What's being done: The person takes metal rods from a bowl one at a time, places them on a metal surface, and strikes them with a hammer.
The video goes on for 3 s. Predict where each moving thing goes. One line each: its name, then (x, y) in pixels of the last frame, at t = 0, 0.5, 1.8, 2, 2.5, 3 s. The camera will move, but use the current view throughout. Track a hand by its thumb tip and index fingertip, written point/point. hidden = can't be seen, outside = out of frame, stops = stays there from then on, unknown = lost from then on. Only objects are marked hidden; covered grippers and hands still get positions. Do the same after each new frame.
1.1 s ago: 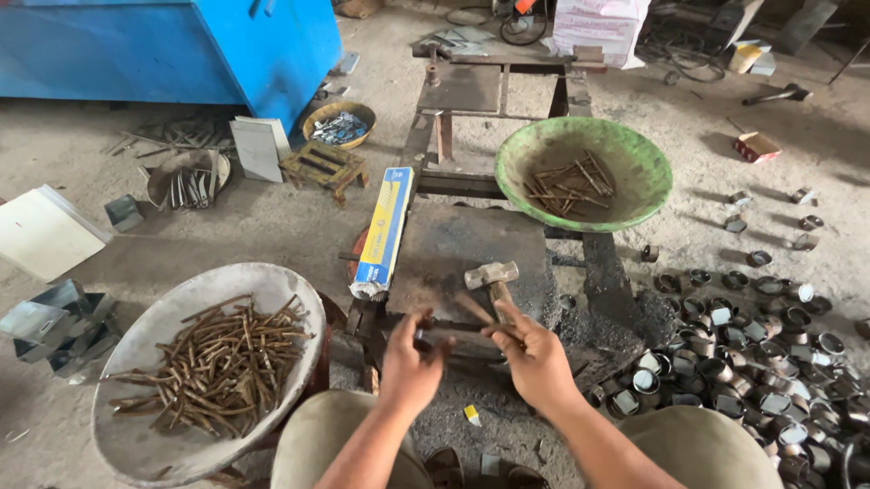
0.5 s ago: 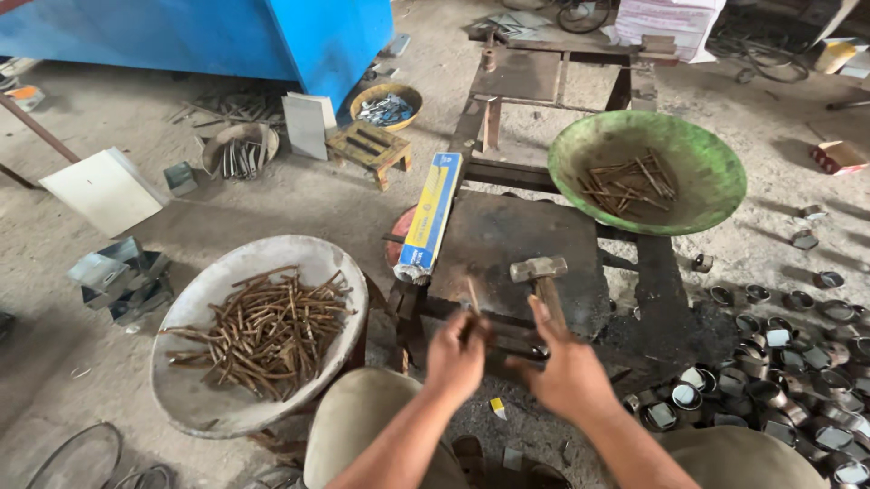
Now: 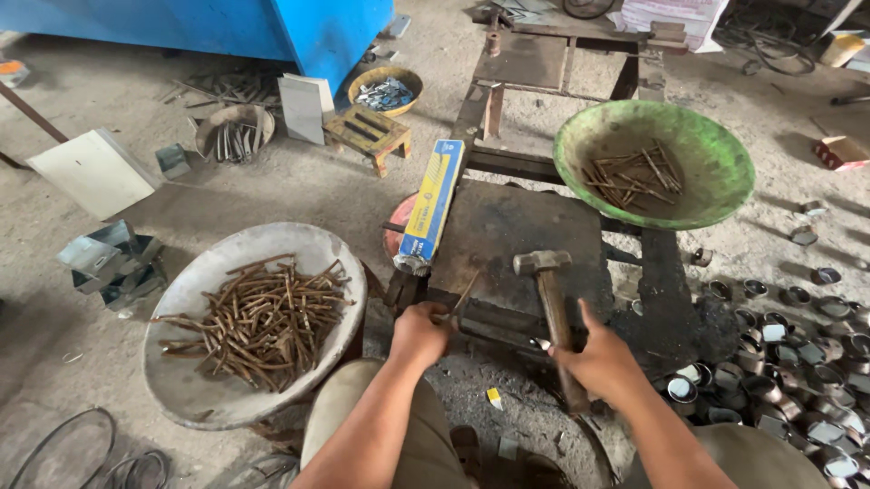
hammer with wooden handle: (552, 302) (558, 289) (512, 285) (506, 289) (540, 298) (530, 300)
short rusty metal rod: (462, 296) hidden (467, 292) (465, 291) (543, 180) hidden
left hand: (451, 322)/(447, 309) (441, 309)/(442, 306) (450, 310)/(446, 315) (449, 311)/(447, 318) (517, 214)/(521, 215) (371, 301)/(365, 295)
right hand: (556, 354)/(591, 305) (559, 351)/(573, 328) (533, 338)/(538, 289) (531, 343)/(533, 295) (538, 350)/(550, 319) (529, 371)/(553, 332)

